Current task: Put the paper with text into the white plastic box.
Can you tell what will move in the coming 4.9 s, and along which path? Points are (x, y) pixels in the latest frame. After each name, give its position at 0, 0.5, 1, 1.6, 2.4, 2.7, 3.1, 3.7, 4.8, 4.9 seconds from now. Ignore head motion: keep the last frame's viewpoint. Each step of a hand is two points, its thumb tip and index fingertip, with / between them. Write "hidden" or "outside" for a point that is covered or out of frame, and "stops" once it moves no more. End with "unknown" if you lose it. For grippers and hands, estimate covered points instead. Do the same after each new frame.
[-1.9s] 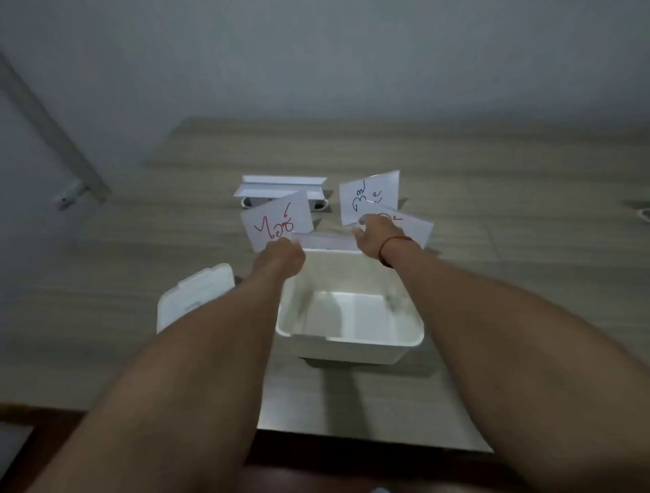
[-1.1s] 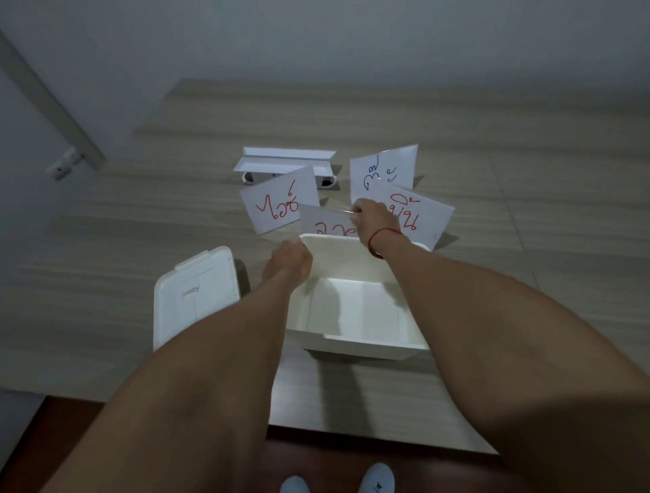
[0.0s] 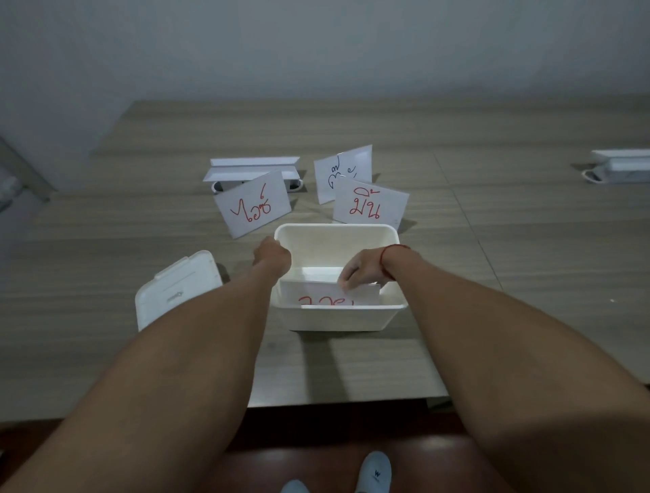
white card with red text มิ้น: (370, 204) (370, 204) (368, 178) (357, 146) (333, 268) (333, 268) (333, 268) (333, 268) hidden hidden
white card with red text ไอซ์: (253, 204) (253, 204) (253, 204) (253, 204) (253, 204) (253, 204) (259, 202) (257, 182) (327, 268) (327, 268)
white plastic box: (338, 276) (342, 263) (342, 244) (341, 246) (336, 247) (334, 245) (333, 248) (335, 246) (341, 252) (340, 249)
left hand: (275, 250)/(272, 245) (275, 234)/(273, 238) (278, 209)/(274, 219) (280, 222)/(276, 224) (276, 226)/(276, 232) (260, 196)/(251, 209) (251, 188)/(237, 185) (243, 179)/(240, 173) (303, 223)/(296, 223) (288, 225)/(275, 217)
right hand: (343, 287)/(338, 286) (370, 198)/(370, 203) (378, 189)/(377, 184) (369, 132)/(363, 131) (332, 252)/(333, 259) (331, 209)/(333, 195) (316, 218)/(328, 211) (335, 212)/(340, 204) (394, 234)/(397, 225) (392, 231)/(394, 223)

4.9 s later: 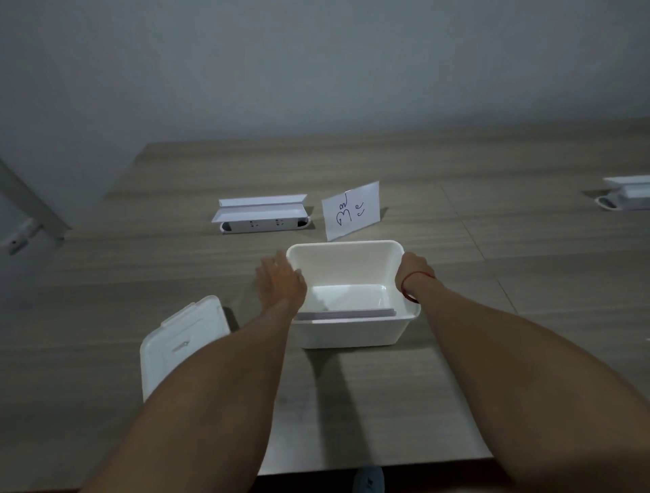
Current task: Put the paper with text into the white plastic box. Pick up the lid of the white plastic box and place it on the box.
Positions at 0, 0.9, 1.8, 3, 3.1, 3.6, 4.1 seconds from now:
white card with dark blue text: (351, 210) (352, 203) (344, 185) (329, 281) stops
white plastic box: (351, 293) (334, 252) (335, 254) (330, 276) stops
white plastic lid with handle: (184, 345) (184, 345) (184, 345) (184, 345) (184, 345) (199, 374) (205, 364)
left hand: (297, 270)/(284, 261) (276, 228)/(269, 250) (280, 248)/(271, 249) (259, 238)/(255, 256) (238, 236)/(231, 253) (120, 363)/(110, 375) (152, 366)/(145, 392)
right hand: (405, 272)/(406, 263) (346, 206)/(335, 184) (347, 171)/(332, 161) (311, 236)/(320, 233) (291, 228)/(302, 225) (190, 323)/(205, 309) (212, 343)/(228, 312)

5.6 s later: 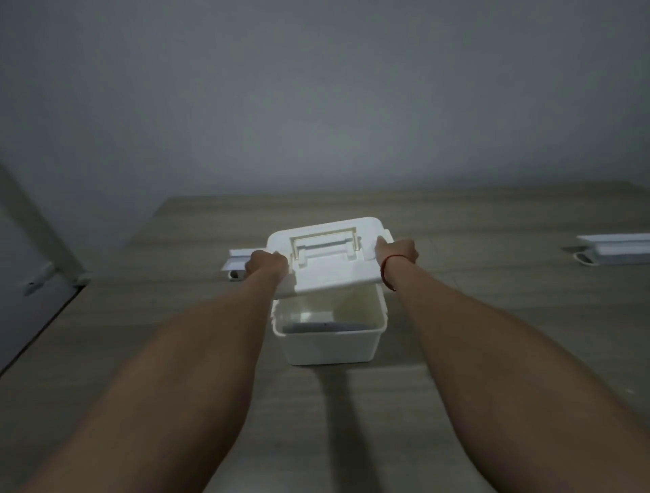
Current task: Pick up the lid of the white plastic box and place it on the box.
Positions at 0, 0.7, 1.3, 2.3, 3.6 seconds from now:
white plastic lid with handle: (328, 255) (329, 299) (329, 302) stops
left hand: (274, 254)/(265, 265) (281, 293)/(270, 301) (281, 295)/(269, 306) (277, 297)/(276, 308) (301, 284)/(273, 301)
right hand: (379, 239)/(392, 247) (377, 288)/(384, 297) (376, 292)/(386, 302) (362, 293)/(372, 308) (350, 282)/(377, 294)

